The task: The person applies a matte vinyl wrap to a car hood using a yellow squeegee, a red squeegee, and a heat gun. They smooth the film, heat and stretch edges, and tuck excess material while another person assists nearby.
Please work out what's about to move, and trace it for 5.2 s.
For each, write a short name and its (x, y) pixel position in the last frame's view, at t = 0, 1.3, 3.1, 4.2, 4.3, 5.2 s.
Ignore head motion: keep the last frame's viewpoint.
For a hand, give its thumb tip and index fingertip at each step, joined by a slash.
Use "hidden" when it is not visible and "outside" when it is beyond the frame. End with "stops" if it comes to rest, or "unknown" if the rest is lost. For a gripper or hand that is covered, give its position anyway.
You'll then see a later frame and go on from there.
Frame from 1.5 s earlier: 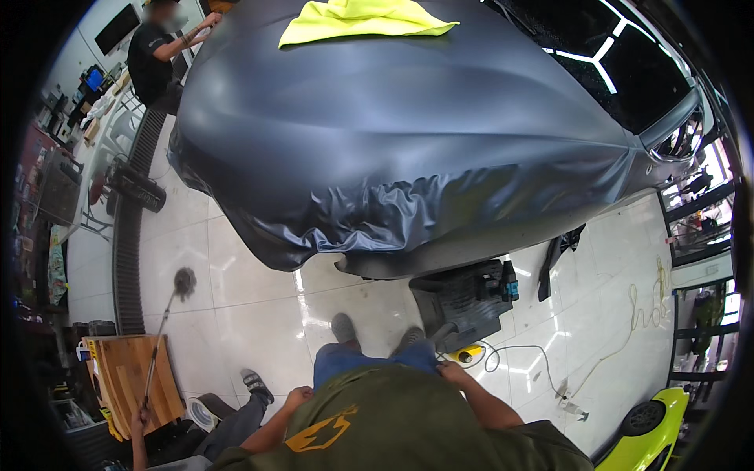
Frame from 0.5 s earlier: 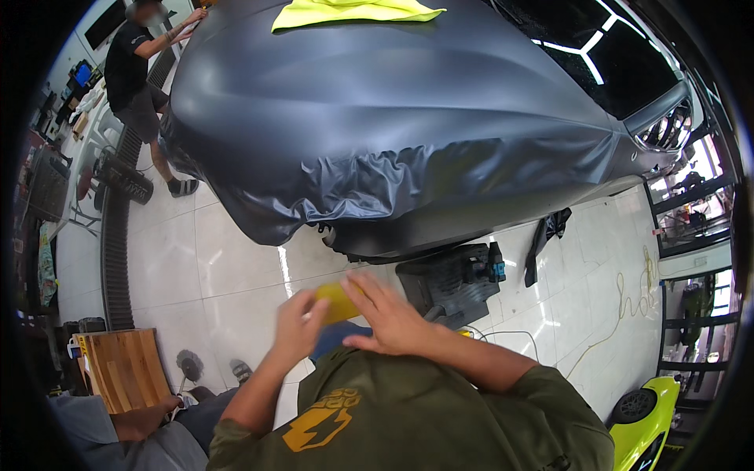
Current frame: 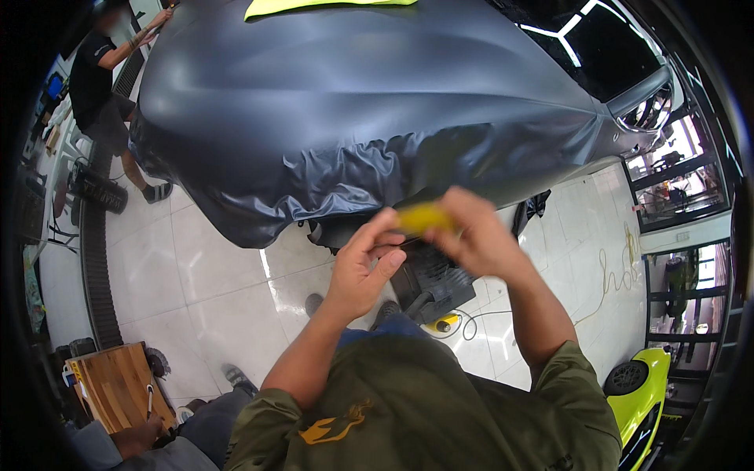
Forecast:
yellow squeegee: (424, 219) (348, 146) (370, 117) (399, 140) (401, 134) (358, 128)
matte gray vinyl wrap film: (342, 130) (297, 149) (334, 133) (281, 144) (280, 143) (321, 121)
left hand: (396, 248)/(397, 225) (344, 189)/(335, 172) (334, 189)/(337, 172) (346, 215)/(346, 200) (341, 214)/(342, 197) (319, 207)/(317, 187)
right hand: (435, 228)/(440, 210) (371, 158)/(357, 140) (372, 147)/(370, 136) (398, 131)/(415, 125) (396, 127)/(413, 122) (369, 136)/(386, 125)

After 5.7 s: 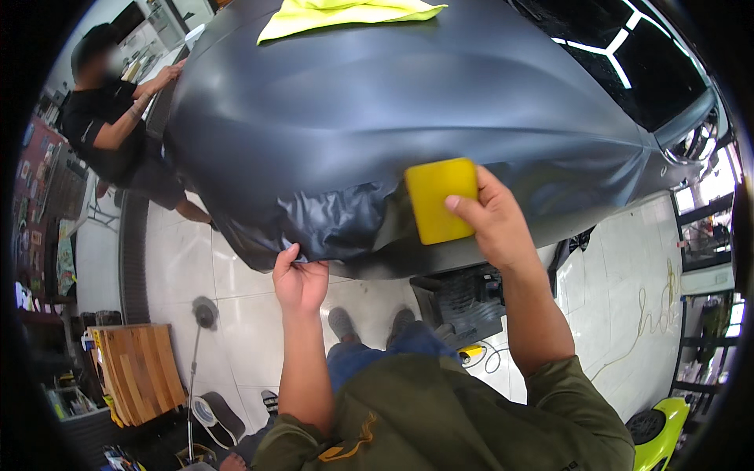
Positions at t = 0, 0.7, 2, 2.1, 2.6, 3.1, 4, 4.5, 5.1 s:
yellow squeegee: (443, 200) (340, 166) (473, 197) (475, 197) (517, 206) (234, 220) (180, 305) hidden hidden
matte gray vinyl wrap film: (342, 147) (355, 161) (357, 120) stops
left hand: (292, 246)/(291, 223) (313, 247)/(315, 227) (296, 202)/(296, 162) (322, 167)/(326, 110) (361, 160)/(358, 95) (210, 229)/(218, 200) (177, 306)/(187, 291) (237, 357)/(241, 351) (234, 350)/(236, 348)
right hand: (450, 194)/(445, 176) (360, 188)/(347, 159) (473, 188)/(480, 182) (480, 190)/(485, 183) (531, 204)/(534, 187) (226, 218)/(241, 195) (219, 317)/(229, 301) (242, 318)/(252, 306) (341, 360)/(355, 355)

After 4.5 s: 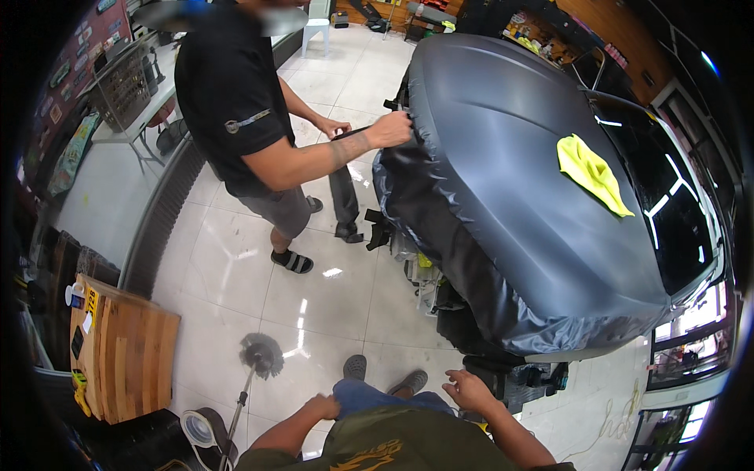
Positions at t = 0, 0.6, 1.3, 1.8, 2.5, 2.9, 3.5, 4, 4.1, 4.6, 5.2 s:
teal and black cordless heat gun: (555, 378) (555, 378) (555, 378) (555, 378) (555, 378) (551, 383) (503, 412) (421, 332) (403, 316) (365, 289) (391, 263)
matte gray vinyl wrap film: (512, 224) (512, 224) (512, 224) (512, 224) (512, 224) (512, 224) (506, 228) (493, 224) (491, 223) (474, 240) (463, 242)
left hand: (345, 411)/(341, 403) (354, 406)/(342, 401) (385, 417)/(370, 416) (377, 411)/(370, 404) (400, 390)/(387, 395) (357, 334)/(347, 342) (397, 201)/(379, 186) (376, 204)/(390, 211) (375, 206)/(389, 214) (373, 193)/(390, 207) (373, 199)/(389, 209)
right hand: (445, 387)/(448, 376) (477, 421)/(481, 417) (499, 394)/(502, 388) (508, 417)/(508, 419) (526, 404)/(533, 404) (536, 387)/(536, 390) (481, 422)/(483, 419) (407, 361)/(423, 347) (389, 346)/(409, 334) (340, 271)/(359, 269) (372, 242)/(385, 238)

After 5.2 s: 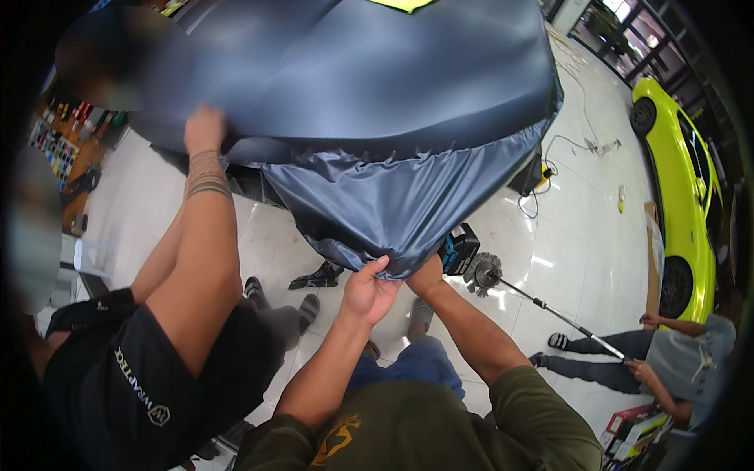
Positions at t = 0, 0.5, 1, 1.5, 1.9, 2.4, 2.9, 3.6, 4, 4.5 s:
teal and black cordless heat gun: (456, 248) (470, 250) (486, 258) (507, 244) (522, 234) (540, 222) hidden hidden hidden hidden
matte gray vinyl wrap film: (389, 147) (407, 110) (392, 147) (388, 153) (394, 149) (399, 161) (390, 159) (406, 143) (403, 144) (399, 140)
left hand: (385, 257)/(392, 237) (416, 216)/(402, 182) (436, 230)/(425, 205) (435, 264)/(424, 240) (427, 268)/(419, 239) (448, 264)/(438, 235) (446, 269)/(438, 244) (387, 257)/(385, 236) stops
right hand: (401, 258)/(399, 242) (426, 252)/(427, 231) (421, 251)/(419, 231) (412, 251)/(415, 220) (446, 232)/(452, 205) (471, 224)/(476, 199) (435, 243)/(435, 216) (424, 246)/(423, 220) (395, 246)/(394, 220) (364, 242)/(361, 218)

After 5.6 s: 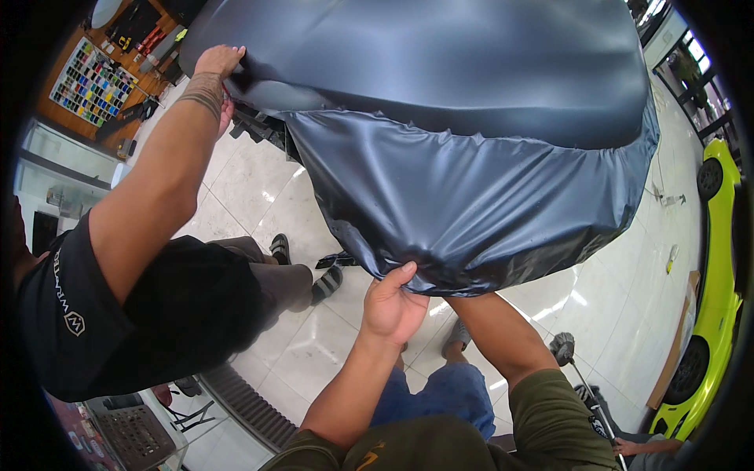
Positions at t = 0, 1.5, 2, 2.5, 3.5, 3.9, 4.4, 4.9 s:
teal and black cordless heat gun: hidden hidden hidden hidden (572, 255) (605, 259) (591, 278) (631, 341)
matte gray vinyl wrap film: (448, 135) (465, 137) (472, 134) (495, 146) (589, 170) (549, 158) (534, 135) (481, 112)
left hand: (410, 267)/(413, 238) (409, 269)/(413, 237) (407, 270)/(414, 239) (401, 270)/(413, 237) (500, 277)/(499, 203) (468, 306)/(467, 260) (459, 301)/(465, 265) (418, 250)/(427, 221)
right hand: (401, 244)/(405, 218) (434, 256)/(438, 233) (424, 255)/(427, 232) (485, 254)/(492, 234) (521, 243)/(526, 224) (559, 226)/(572, 209) (546, 273)/(554, 254) (606, 364)/(610, 342)

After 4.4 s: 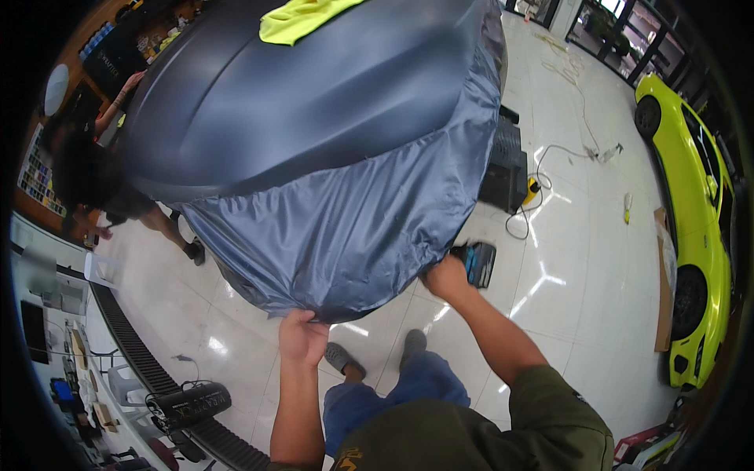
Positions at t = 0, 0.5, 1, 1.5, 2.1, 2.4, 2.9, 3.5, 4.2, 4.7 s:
teal and black cordless heat gun: (475, 263) (465, 316) (353, 278) (261, 206) (362, 173) (224, 178) (346, 156) (504, 204) (516, 158) (508, 138)
matte gray vinyl wrap film: (336, 165) (290, 166) (258, 176) (255, 177) (262, 179) (250, 190) (264, 180) (270, 170) (322, 130) (314, 170)
left hand: (304, 314)/(310, 286) (276, 283)/(282, 261) (284, 284)/(287, 263) (290, 283)/(290, 267) (292, 285)/(293, 267) (289, 285)/(290, 269) (291, 286)/(296, 265) (282, 292)/(288, 270) (250, 320)/(266, 313) (254, 337)/(256, 329)
right hand: (421, 273)/(426, 253) (441, 345)/(444, 323) (339, 282)/(351, 276) (245, 210)/(263, 211) (340, 185)/(358, 184) (210, 188)/(226, 186) (322, 173)/(341, 167) (476, 195)/(492, 202) (504, 161)/(509, 168) (500, 143)/(505, 150)

